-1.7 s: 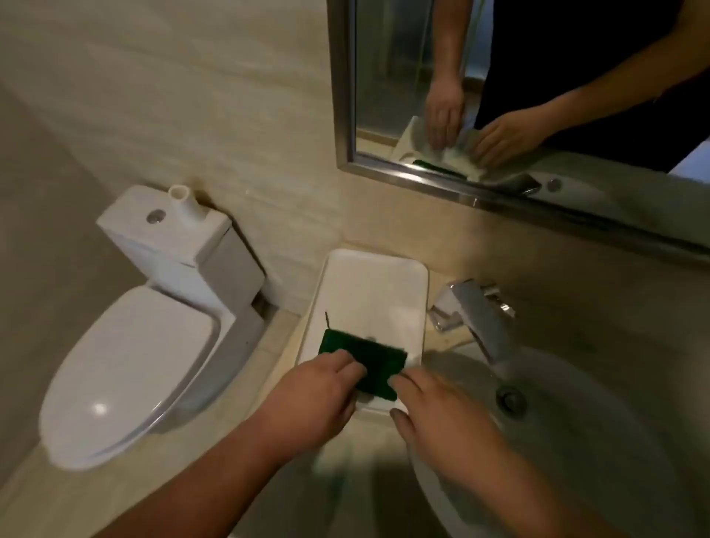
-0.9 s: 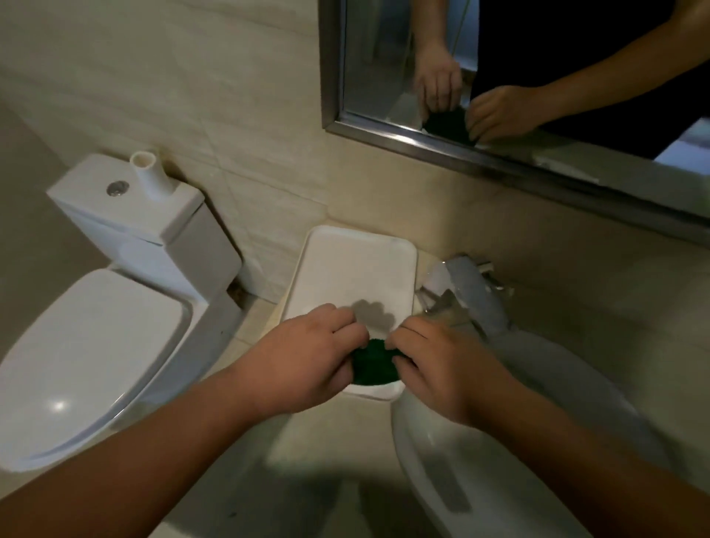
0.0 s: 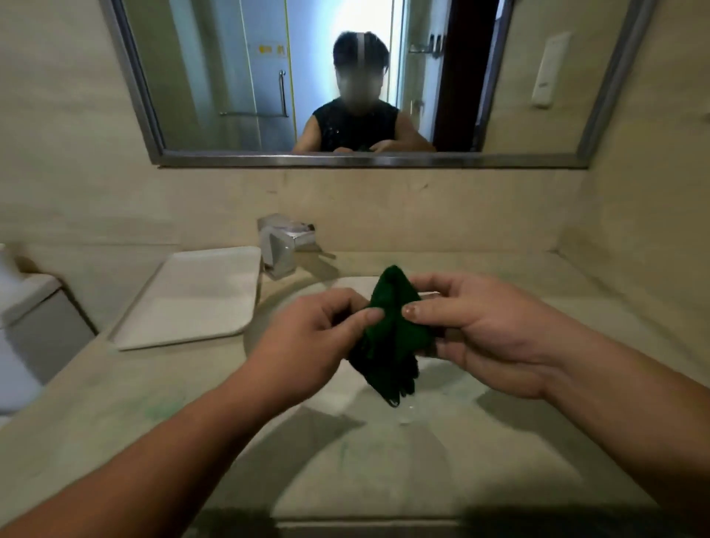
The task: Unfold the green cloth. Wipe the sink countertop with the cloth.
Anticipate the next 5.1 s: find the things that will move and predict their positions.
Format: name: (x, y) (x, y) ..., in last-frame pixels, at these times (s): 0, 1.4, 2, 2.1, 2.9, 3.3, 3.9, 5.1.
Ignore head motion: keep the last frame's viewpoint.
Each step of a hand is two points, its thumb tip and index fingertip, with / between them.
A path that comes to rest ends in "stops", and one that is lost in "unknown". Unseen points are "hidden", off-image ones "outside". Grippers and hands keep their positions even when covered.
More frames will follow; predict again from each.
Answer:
green cloth: (390, 335) outside outside outside (696, 397) (661, 380) (470, 337) (587, 360)
left hand: (381, 310)/(376, 326) (696, 448)/(676, 432) (688, 392)/(705, 405) outside (577, 454)/(547, 380) (539, 455)/(491, 374) (523, 455)/(459, 414) (528, 464)/(458, 415)
right hand: (400, 313)/(383, 295) outside outside outside (690, 405)/outside (669, 390)/(677, 358) (489, 321)/(475, 318) (572, 332)/(562, 339)

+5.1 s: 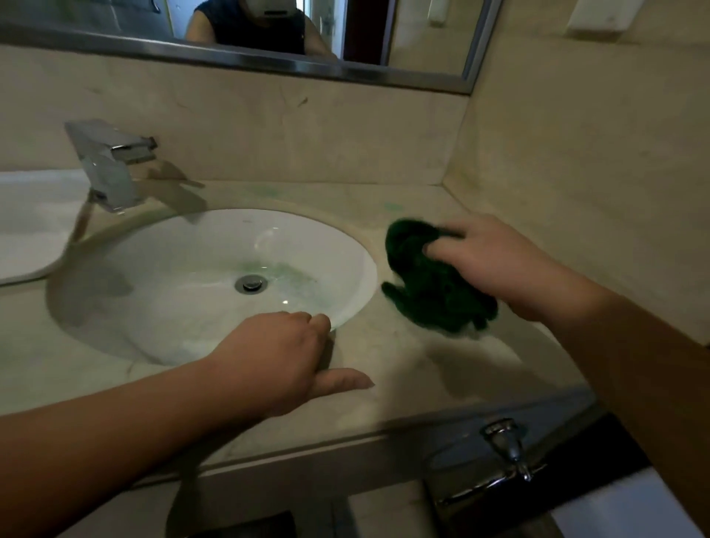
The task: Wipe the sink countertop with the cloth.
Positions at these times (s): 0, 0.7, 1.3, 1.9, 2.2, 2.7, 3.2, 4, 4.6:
green cloth: (435, 280) (477, 227) (504, 279) (361, 229) (424, 210) (462, 242) (413, 272) (471, 235) (422, 196)
left hand: (368, 386)/(313, 347) (396, 355)/(361, 317) (417, 330)/(397, 287) (406, 313)/(386, 299) (400, 312)/(394, 303) (390, 313)/(380, 297) (392, 307)/(369, 302) (375, 259)/(364, 225) (332, 240)/(342, 201)
right hand: (423, 252)/(416, 260) (496, 179)/(482, 184) (483, 279)/(494, 259) (364, 245)/(351, 226) (432, 192)/(414, 163) (437, 247)/(444, 248) (404, 287)/(393, 258) (454, 242)/(457, 228) (412, 202)/(414, 190)

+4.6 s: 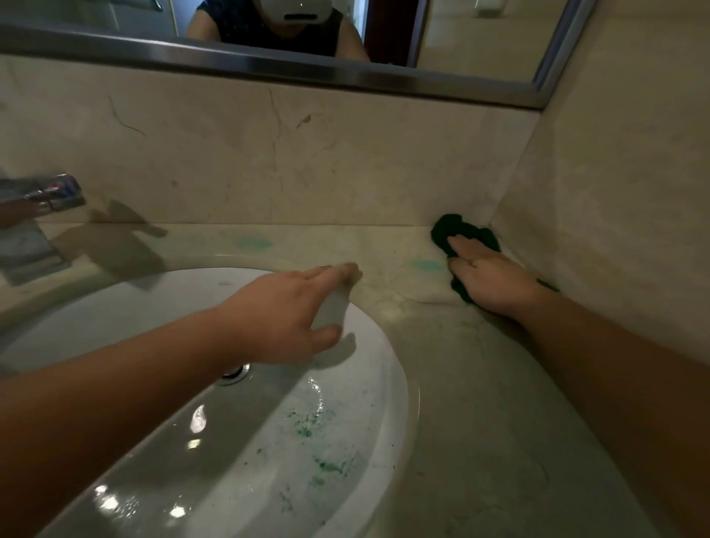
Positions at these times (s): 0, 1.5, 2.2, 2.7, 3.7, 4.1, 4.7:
green cloth: (468, 249) (345, 293) (352, 248) (456, 278) (373, 310) (475, 268) (369, 256)
left hand: (340, 327)/(357, 264) (274, 306)/(306, 255) (278, 300)/(301, 265) (284, 305)/(302, 269) (282, 304)/(305, 264) (278, 305)/(303, 267) (67, 351)/(132, 290)
right hand: (455, 258)/(456, 237) (342, 299)/(321, 270) (344, 255)/(336, 231) (441, 292)/(435, 261) (377, 325)/(350, 290) (469, 280)/(467, 254) (377, 272)/(369, 238)

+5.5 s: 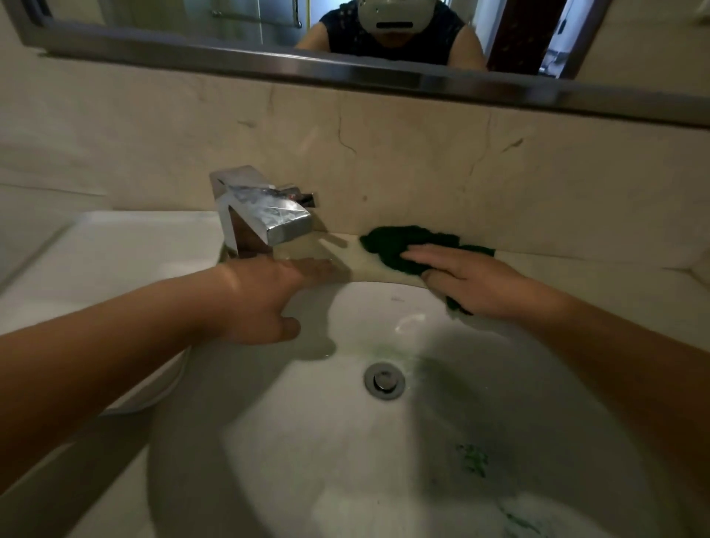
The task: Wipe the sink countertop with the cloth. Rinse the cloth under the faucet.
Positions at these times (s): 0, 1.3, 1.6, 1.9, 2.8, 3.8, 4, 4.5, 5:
green cloth: (419, 251) (318, 270) (422, 268) (347, 253) (523, 299) (431, 355) (467, 377) (486, 386) (537, 467)
left hand: (300, 326)/(335, 265) (254, 314)/(294, 284) (283, 301)/(296, 290) (269, 296)/(278, 296) (324, 319)/(359, 289) (456, 328)/(431, 287) (475, 363)/(474, 318) (538, 287)/(550, 302) (575, 320)/(565, 308)
right hand: (429, 272)/(406, 251) (300, 274)/(290, 255) (418, 265)/(409, 237) (324, 274)/(313, 248) (527, 293)/(510, 266) (423, 300)/(425, 278) (476, 312)/(478, 290) (673, 482)/(612, 389) outside/(647, 402)

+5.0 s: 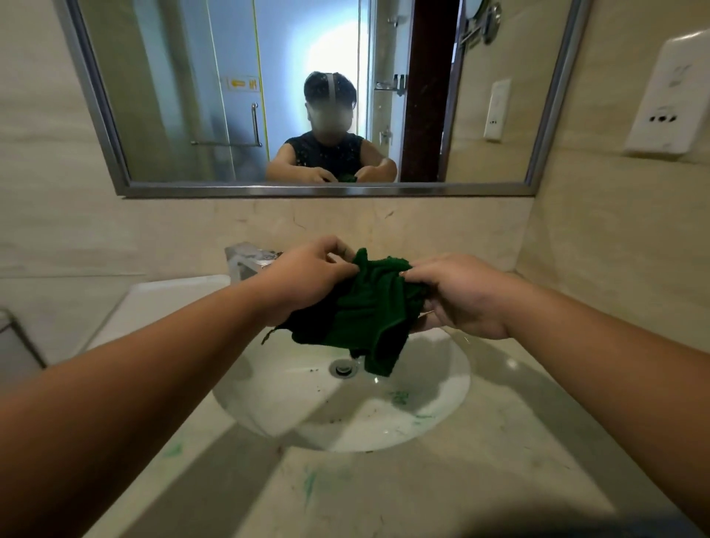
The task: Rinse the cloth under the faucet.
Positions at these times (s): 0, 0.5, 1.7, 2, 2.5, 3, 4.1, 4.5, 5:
green cloth: (361, 313) (396, 312) (365, 485) (343, 389) (375, 421) (417, 461) (199, 517) (307, 424) outside
left hand: (359, 264)/(361, 264) (392, 266)/(407, 286) (386, 512)/(399, 450) (353, 397)/(348, 367) (388, 422)/(373, 410) (427, 477)/(436, 425) outside/(220, 486) (311, 431)/(304, 409) outside
right hand: (403, 279)/(387, 286) (415, 284)/(382, 281) (444, 516)/(409, 418) (440, 510)/(412, 417) (452, 458)/(418, 410) (447, 460)/(416, 412) outside/(348, 462) outside/(345, 454) outside/(268, 452)

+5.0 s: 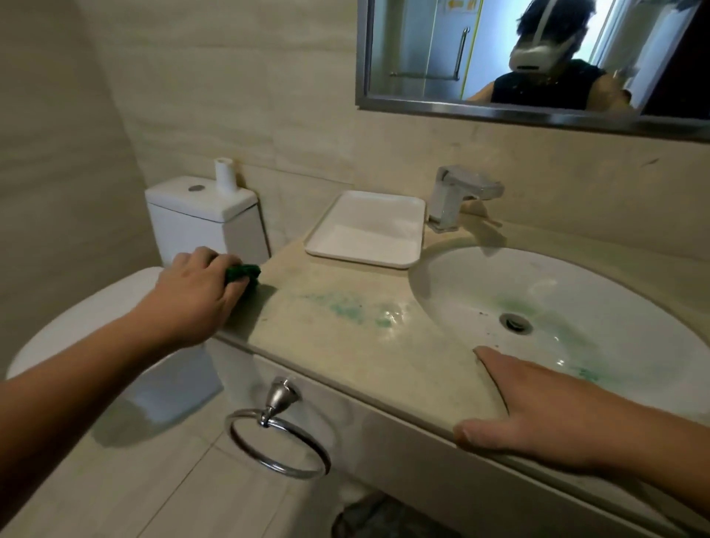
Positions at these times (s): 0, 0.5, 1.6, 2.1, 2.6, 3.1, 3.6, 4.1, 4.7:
green cloth: (237, 274) (293, 298) (268, 307) (449, 338) (504, 408) (337, 312) (340, 289) (335, 274) (526, 369)
left hand: (249, 278)/(245, 263) (331, 301)/(317, 263) (284, 312)/(270, 264) (471, 336)/(452, 307) (538, 439)/(523, 360) (339, 320)/(331, 292) (347, 291)/(337, 283) (348, 273)/(326, 276) (542, 346)/(522, 362)
right hand: (452, 431)/(467, 359) (446, 425)/(461, 360) (450, 423)/(470, 369) (450, 422)/(468, 360) (533, 493)/(507, 396) (515, 487)/(510, 399) (493, 465)/(490, 362) (496, 467)/(495, 361) (548, 396)/(542, 366)

